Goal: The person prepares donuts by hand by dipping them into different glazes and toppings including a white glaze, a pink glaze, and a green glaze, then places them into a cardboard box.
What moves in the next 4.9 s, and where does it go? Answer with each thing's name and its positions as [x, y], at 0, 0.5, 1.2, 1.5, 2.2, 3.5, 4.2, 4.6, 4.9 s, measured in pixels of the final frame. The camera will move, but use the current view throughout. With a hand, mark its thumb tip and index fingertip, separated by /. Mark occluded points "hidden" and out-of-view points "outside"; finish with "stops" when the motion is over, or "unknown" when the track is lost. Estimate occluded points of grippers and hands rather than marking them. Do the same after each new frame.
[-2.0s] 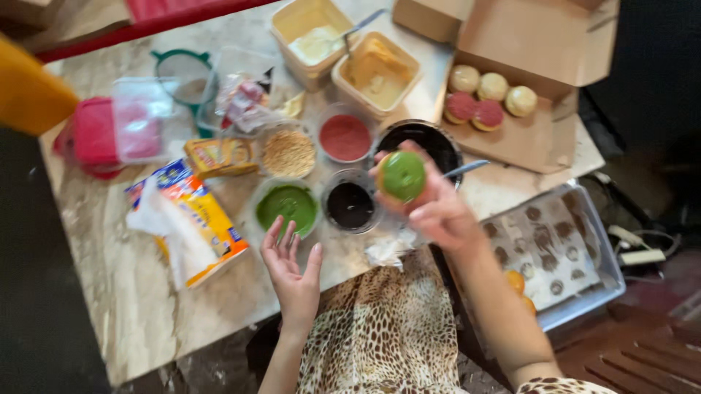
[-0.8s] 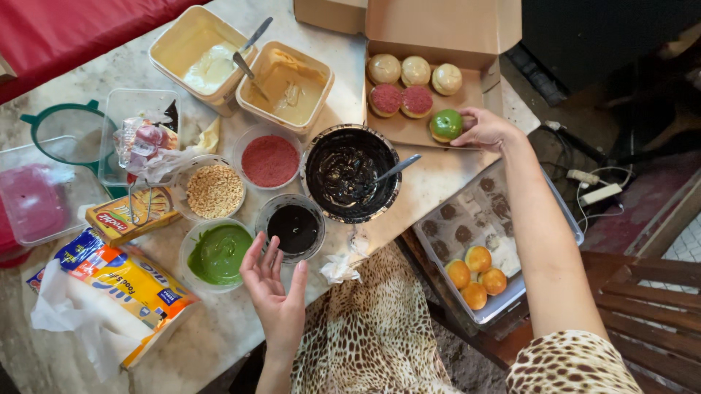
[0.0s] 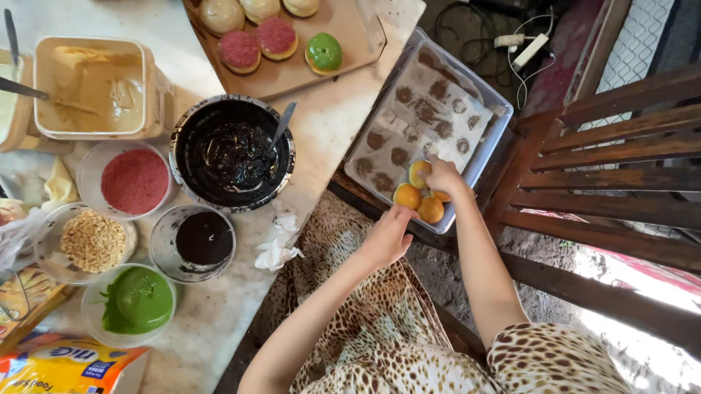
round golden donut: [422, 173] [399, 146] [38, 375] outside [34, 393] [11, 380] [89, 343] [95, 337] [100, 334]
left hand: [411, 238]/[416, 220] [342, 252]/[342, 229] [169, 338]/[102, 368] [177, 324]/[106, 354] [169, 326]/[86, 367] [174, 321]/[81, 359] [171, 310]/[60, 366] [164, 313]/[53, 372] [161, 313]/[50, 373]
right hand: [418, 171]/[427, 159] [416, 133]/[413, 108] [118, 333]/[59, 321] [106, 316]/[55, 300] [135, 317]/[95, 300] [100, 315]/[64, 298] [161, 295]/[130, 311] [162, 290]/[146, 299] [164, 286]/[152, 298]

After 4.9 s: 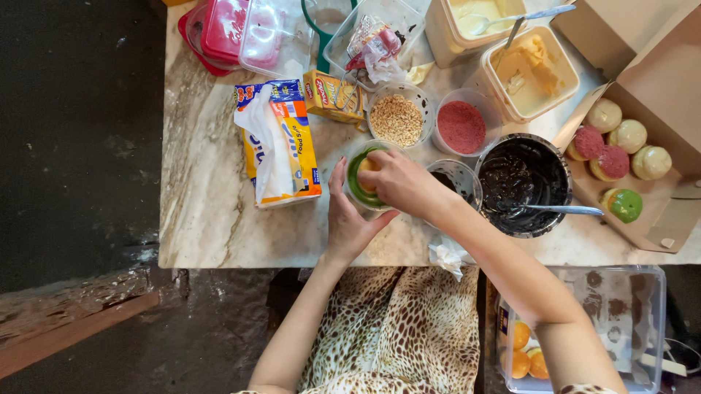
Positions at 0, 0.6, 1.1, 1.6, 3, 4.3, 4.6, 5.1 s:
round golden donut: [369, 174] [368, 182] [371, 173] [372, 171] [369, 173] [425, 152] [423, 163] [452, 181]
left hand: [400, 208]/[342, 161] [401, 209]/[342, 161] [399, 211]/[342, 163] [399, 210]/[341, 163] [399, 215]/[339, 164] [398, 220]/[330, 168] [398, 220]/[329, 167] [414, 222]/[346, 165]
right hand: [380, 187]/[367, 182] [385, 190]/[359, 183] [380, 188]/[370, 184] [388, 187]/[375, 184] [387, 178]/[366, 172] [485, 140]/[425, 126] [480, 146]/[420, 133] [507, 166]/[440, 148]

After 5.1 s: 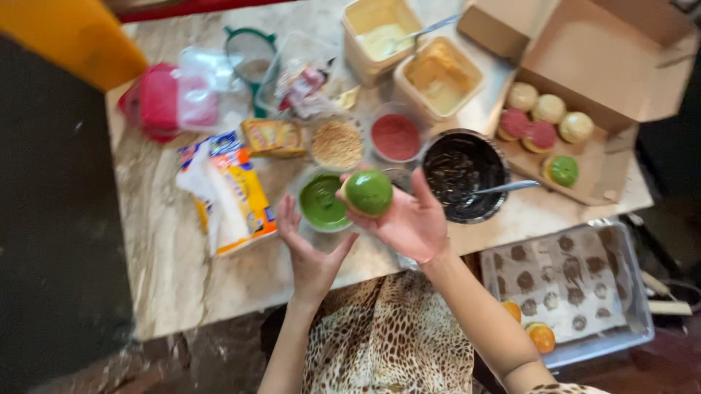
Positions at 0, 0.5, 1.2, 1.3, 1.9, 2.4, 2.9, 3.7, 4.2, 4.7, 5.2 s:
round golden donut: [368, 193] [603, 174] [598, 160] [597, 160] [594, 172] stops
round golden donut: [509, 313] [509, 313] [509, 313] [509, 313] [509, 313] [507, 319] [560, 293] [405, 191] [320, 204] stops
left hand: [362, 235]/[283, 199] [433, 232]/[370, 181] [487, 233]/[458, 180] [503, 239]/[480, 183] [538, 308]/[567, 277] [499, 323]/[528, 304] [529, 306]/[542, 284] [362, 233]/[349, 198] [317, 244]/[299, 219] [313, 243]/[283, 216] [313, 243]/[282, 217]
right hand: [425, 165]/[363, 164] [562, 202]/[599, 161] [575, 170]/[606, 158] [574, 170]/[605, 158] [611, 235]/[622, 229] [501, 325]/[509, 311] [553, 298]/[563, 288] [430, 190]/[409, 172] [336, 215]/[312, 205] stops

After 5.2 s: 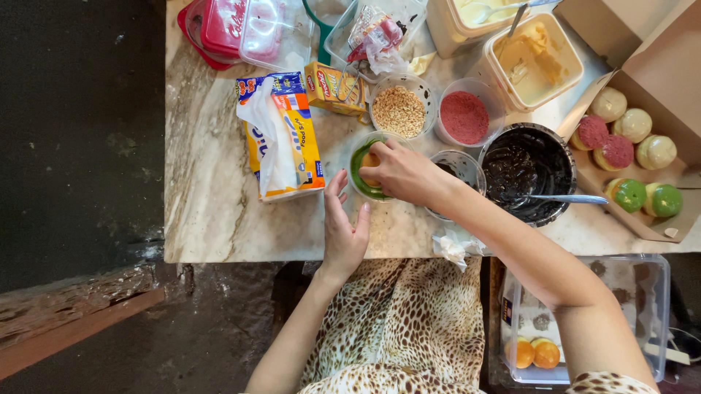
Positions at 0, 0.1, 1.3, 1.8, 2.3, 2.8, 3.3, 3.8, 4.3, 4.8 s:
round golden donut: [371, 169] [371, 168] [380, 161] [384, 151] [403, 153] [454, 143] outside outside [668, 162] [619, 165]
left hand: [366, 206]/[342, 172] [366, 208]/[342, 173] [359, 211]/[337, 170] [357, 211]/[333, 172] [361, 208]/[333, 169] [372, 210]/[347, 170] [427, 207]/[412, 163] [574, 192]/[624, 155] [568, 140]/[603, 117] [576, 144]/[613, 120]
right hand: [385, 179]/[366, 172] [386, 178]/[367, 170] [389, 173]/[370, 164] [392, 165]/[372, 156] [418, 156]/[407, 129] [450, 154]/[425, 143] [574, 210]/[614, 155] [671, 209]/outside [579, 181]/[601, 167] [559, 185]/[573, 175]

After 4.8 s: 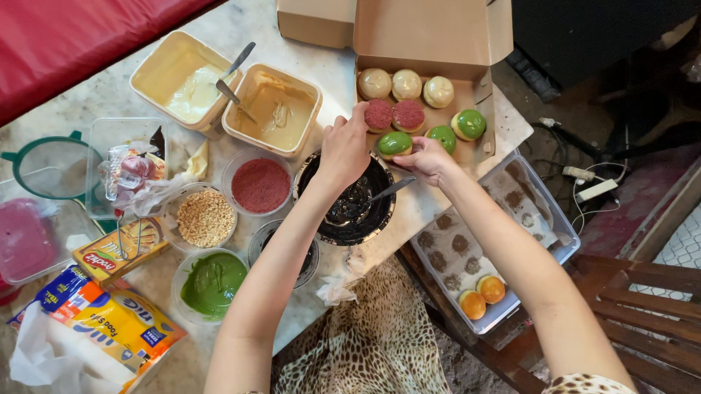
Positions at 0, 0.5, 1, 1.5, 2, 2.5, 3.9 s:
green-glazed donut: [441, 139] [441, 139] [441, 141] [432, 143] [426, 146] [417, 155] [417, 155]
left hand: [358, 144]/[367, 109] [361, 142]/[369, 105] [362, 139]/[364, 105] [363, 140]/[369, 102] [364, 141]/[373, 103] [369, 149]/[384, 107] [473, 323]/[463, 308]
right hand: [396, 160]/[404, 141] [402, 162]/[414, 140] [464, 149]/[475, 133] [457, 151]/[467, 133] [448, 150]/[452, 127] [488, 117]/[480, 90] [479, 296]/[488, 290]

